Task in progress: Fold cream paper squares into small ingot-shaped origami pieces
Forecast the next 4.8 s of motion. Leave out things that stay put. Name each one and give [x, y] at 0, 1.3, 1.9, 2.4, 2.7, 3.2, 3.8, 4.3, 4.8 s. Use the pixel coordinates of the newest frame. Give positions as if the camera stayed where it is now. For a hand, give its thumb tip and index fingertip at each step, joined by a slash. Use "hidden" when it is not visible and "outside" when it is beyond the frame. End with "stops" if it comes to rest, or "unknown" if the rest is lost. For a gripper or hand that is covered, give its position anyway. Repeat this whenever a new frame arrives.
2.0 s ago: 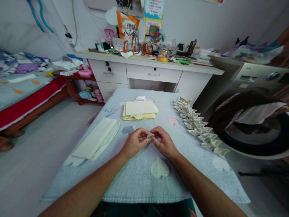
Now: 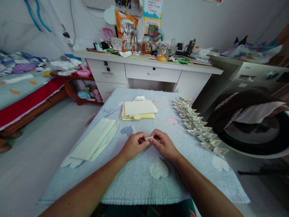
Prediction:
right hand: [149, 139]/[151, 141] [149, 141]/[151, 144] [148, 141]/[151, 140] [154, 144]/[151, 141] [152, 144]/[150, 141] stops

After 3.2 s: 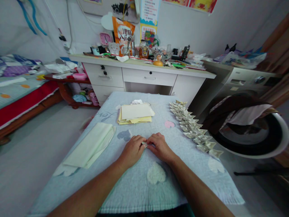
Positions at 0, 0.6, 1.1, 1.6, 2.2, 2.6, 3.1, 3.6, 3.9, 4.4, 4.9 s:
left hand: [145, 145]/[148, 144] [142, 147]/[145, 146] [143, 147]/[145, 147] [144, 146]/[145, 149] [143, 145]/[144, 148] [144, 145]/[144, 147] [143, 144]/[144, 147] [144, 143]/[142, 145] [143, 143]/[141, 145] [145, 143]/[143, 143] [146, 144]/[145, 144]

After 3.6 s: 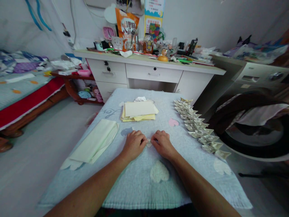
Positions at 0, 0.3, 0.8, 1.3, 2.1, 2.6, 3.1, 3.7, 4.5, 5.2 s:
left hand: [147, 141]/[145, 143] [147, 141]/[145, 143] [148, 141]/[146, 140] [149, 142]/[148, 141] [148, 140]/[149, 140] [149, 141]/[149, 136] [148, 142]/[150, 137] [151, 145]/[154, 142] [149, 141]/[149, 136] [149, 144]/[153, 141]
right hand: [152, 141]/[152, 143] [151, 140]/[152, 142] [151, 140]/[152, 139] [151, 143]/[151, 142] [150, 142]/[152, 143] [151, 140]/[152, 140] [152, 138]/[155, 140] [155, 141]/[156, 142] [152, 140]/[151, 137] [154, 141]/[154, 139]

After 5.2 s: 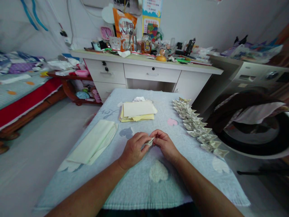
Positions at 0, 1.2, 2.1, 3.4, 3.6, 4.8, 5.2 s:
left hand: [148, 144]/[152, 141] [147, 141]/[148, 140] [149, 140]/[148, 141] [149, 141]/[145, 144] [148, 140]/[144, 145] [149, 142]/[147, 144] [148, 141]/[146, 143]
right hand: [153, 141]/[152, 139] [150, 143]/[151, 139] [150, 140]/[152, 142] [151, 138]/[153, 141] [151, 138]/[153, 142] [148, 143]/[151, 146] [145, 145]/[149, 147]

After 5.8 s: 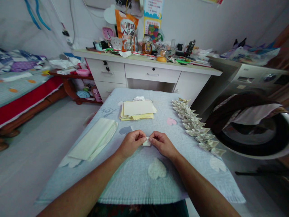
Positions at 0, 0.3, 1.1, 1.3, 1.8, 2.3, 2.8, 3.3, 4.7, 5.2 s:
small folded cream paper piece: [147, 142] [147, 142] [148, 138] [149, 137] [148, 137] stops
left hand: [147, 139]/[145, 140] [148, 141]/[147, 140] [147, 139]/[148, 137] [147, 139]/[147, 138] [148, 140]/[148, 137] [147, 140]/[147, 140] [147, 139]/[147, 139] [147, 139]/[147, 140] [146, 139]/[144, 136] [145, 135]/[144, 134]

